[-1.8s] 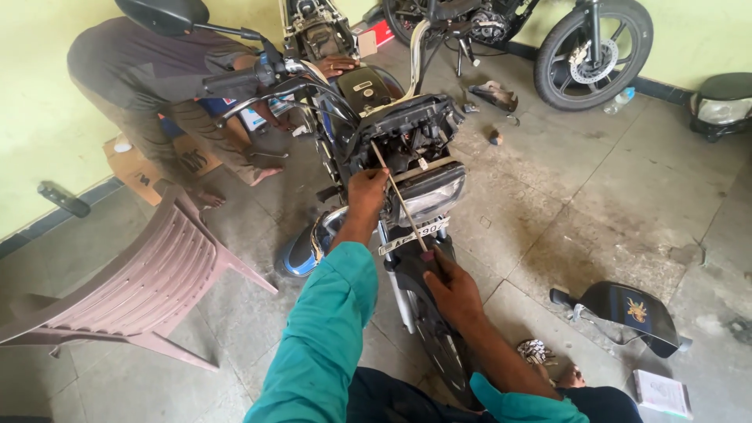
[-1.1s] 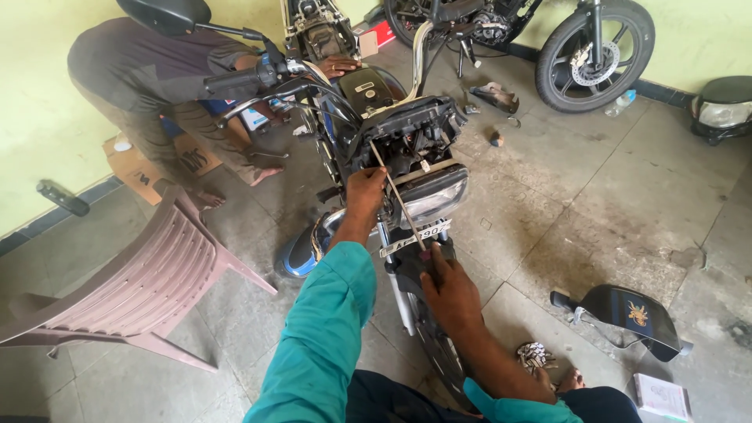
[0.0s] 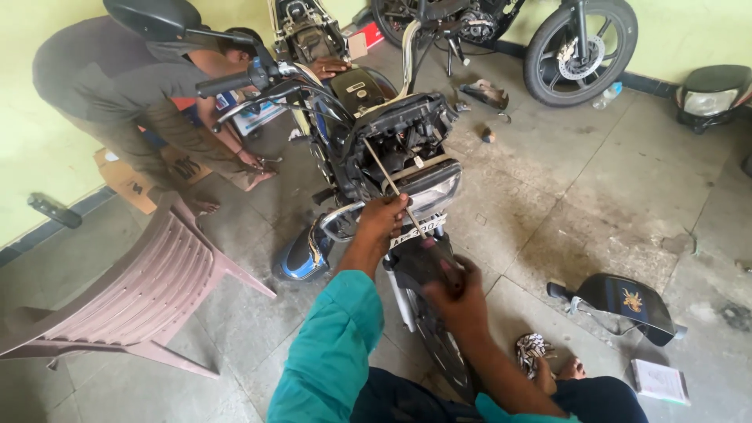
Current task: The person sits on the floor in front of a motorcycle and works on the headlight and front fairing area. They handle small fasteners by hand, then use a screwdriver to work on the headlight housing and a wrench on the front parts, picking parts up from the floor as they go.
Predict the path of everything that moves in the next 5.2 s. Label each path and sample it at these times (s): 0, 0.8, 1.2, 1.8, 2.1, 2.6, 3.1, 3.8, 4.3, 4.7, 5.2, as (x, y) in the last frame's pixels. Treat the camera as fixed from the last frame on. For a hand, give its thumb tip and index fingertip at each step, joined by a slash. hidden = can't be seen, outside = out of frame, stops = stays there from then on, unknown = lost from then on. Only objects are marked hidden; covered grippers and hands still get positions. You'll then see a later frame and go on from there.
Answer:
long screwdriver with dark handle: (412, 219) (410, 217) (410, 216) (403, 216) (406, 218) (405, 217) (402, 214) (487, 191) stops
left hand: (405, 193)/(407, 206) (401, 187)/(404, 200) (400, 183)/(401, 198) (394, 182)/(395, 198) (393, 183)/(395, 198) (389, 180)/(391, 196) (389, 178)/(392, 192) (468, 143)/(458, 153) (469, 139)/(461, 153) (468, 138)/(464, 148) (471, 144)/(460, 160)
right hand: (450, 266)/(447, 257) (456, 262)/(434, 261) (445, 267)/(436, 270) (432, 269)/(434, 263) (440, 265)/(437, 258) (428, 269)/(437, 247) (440, 259)/(429, 260) (504, 246)/(517, 226) (502, 239)/(519, 218) (498, 241)/(516, 215) (523, 225)/(512, 218)

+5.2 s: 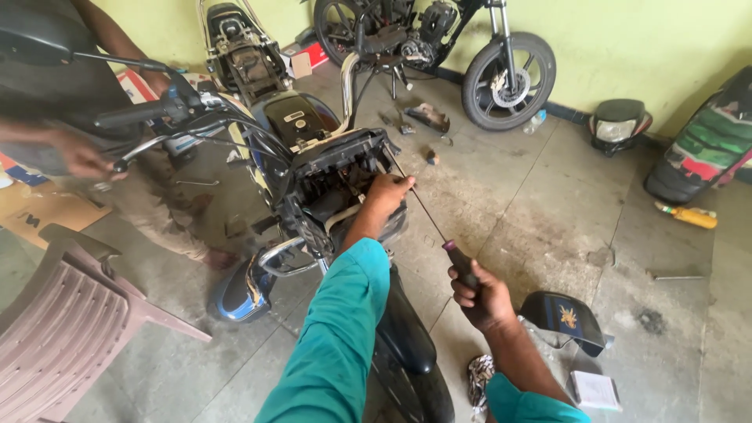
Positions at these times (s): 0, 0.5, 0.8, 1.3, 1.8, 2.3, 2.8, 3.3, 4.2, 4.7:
long screwdriver with dark handle: (432, 221) (436, 216) (433, 217) (437, 214) (437, 218) (446, 240) (442, 232) (429, 223) (430, 216) (429, 226)
small steel open-ended wrench: hidden hidden (180, 187) (180, 187) (176, 188) outside outside outside stops
steel open-ended wrench: hidden hidden (180, 191) (180, 191) (176, 192) outside outside outside stops
left hand: (414, 177)/(405, 193) (415, 174)/(408, 192) (414, 175)/(406, 187) (271, 201)/(287, 214) (206, 181)/(215, 192) outside outside (308, 373)/(302, 373) (376, 208)/(366, 209) (373, 214)/(364, 215)
right hand: (469, 264)/(458, 254) (488, 266)/(461, 274) (478, 273)/(474, 262) (472, 262)/(478, 259) (468, 263)/(480, 255) (461, 263)/(464, 267) (450, 278)/(471, 256) (475, 259)/(455, 267) (458, 265)/(467, 255) (454, 273)/(457, 263)

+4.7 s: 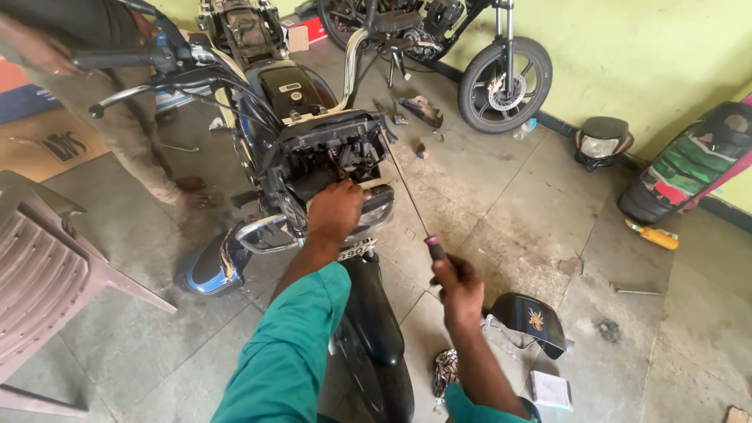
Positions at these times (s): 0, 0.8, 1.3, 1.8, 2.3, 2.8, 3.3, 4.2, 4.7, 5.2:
long screwdriver with dark handle: (421, 216) (428, 213) (426, 217) (421, 221) (485, 349) (438, 344) (428, 342) (409, 338) stops
small steel open-ended wrench: outside outside outside outside outside outside outside (400, 332) (461, 372) (454, 277)
motorcycle headlight unit: (360, 211) (360, 213) (358, 214) (357, 213) (350, 208) (346, 219) (346, 219) (346, 219) (353, 209) (356, 213)
left hand: (366, 197)/(357, 198) (367, 203)/(355, 201) (367, 204)/(353, 202) (364, 202)/(352, 200) (353, 207)/(343, 204) outside outside outside/(228, 421) (340, 200)/(330, 202) (346, 183)/(333, 189)
right hand: (440, 264)/(444, 256) (462, 252)/(448, 245) (440, 259)/(453, 243) (451, 256)/(437, 248) (518, 379)/(505, 375) (439, 350)/(448, 346) outside (417, 283)/(402, 289) (453, 327)/(418, 297) (446, 268)/(436, 256)

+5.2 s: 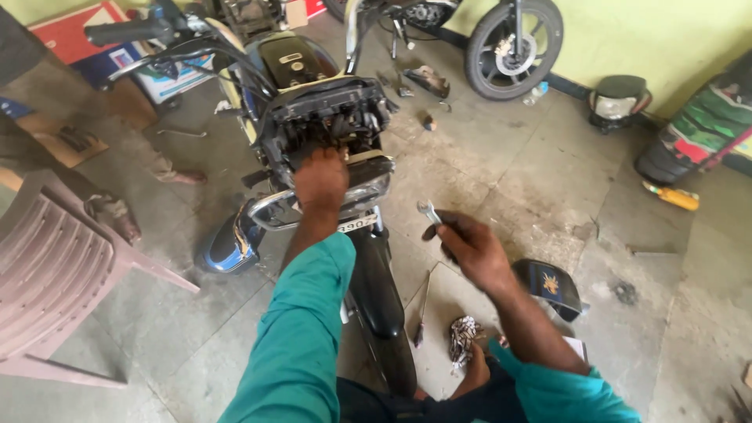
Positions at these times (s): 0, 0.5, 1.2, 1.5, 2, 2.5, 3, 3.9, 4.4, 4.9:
small steel open-ended wrench: (438, 223) (380, 122) (352, 122) (336, 126) (364, 117) (371, 116) (362, 119) (357, 118) (355, 117) (362, 115)
right hand: (443, 228)/(433, 218) (392, 127)/(397, 124) (374, 122)/(374, 121) (361, 125)/(360, 125) (389, 115)/(390, 115) (391, 119)/(397, 110) (378, 115)/(386, 114) (368, 113)/(372, 107) (375, 109)/(383, 104) (371, 114)/(390, 107)

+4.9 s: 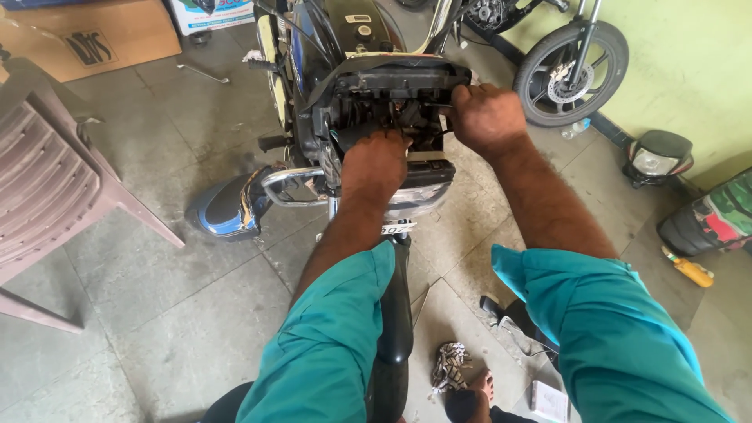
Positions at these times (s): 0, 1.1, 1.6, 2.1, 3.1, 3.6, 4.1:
small steel open-ended wrench: (444, 107) (380, 97) (348, 91) (349, 94) (352, 100) (362, 101) (370, 111)
left hand: (407, 141)/(392, 147) (397, 137)/(393, 138) (400, 138)/(396, 139) (403, 134)/(396, 129) (402, 139)/(397, 138) (394, 140)/(392, 143) (404, 142)/(399, 140)
right hand: (443, 107)/(467, 105) (385, 105)/(397, 94) (355, 96)/(363, 83) (346, 98)/(347, 89) (354, 101)/(360, 94) (366, 105)/(374, 96) (370, 115)/(379, 104)

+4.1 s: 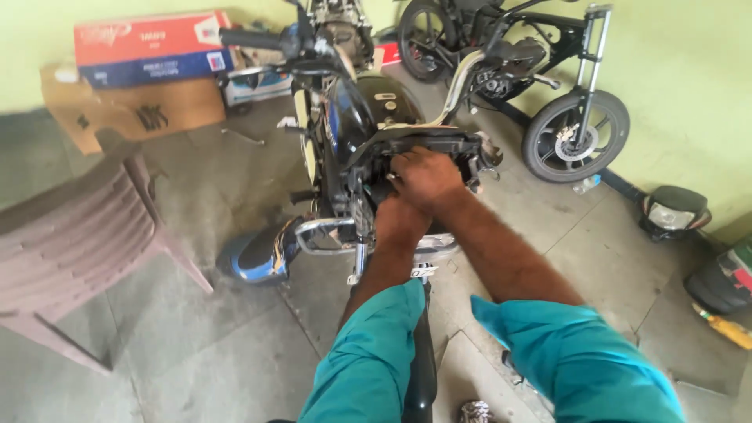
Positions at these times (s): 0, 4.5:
motorcycle headlight unit: (421, 239) (388, 239)

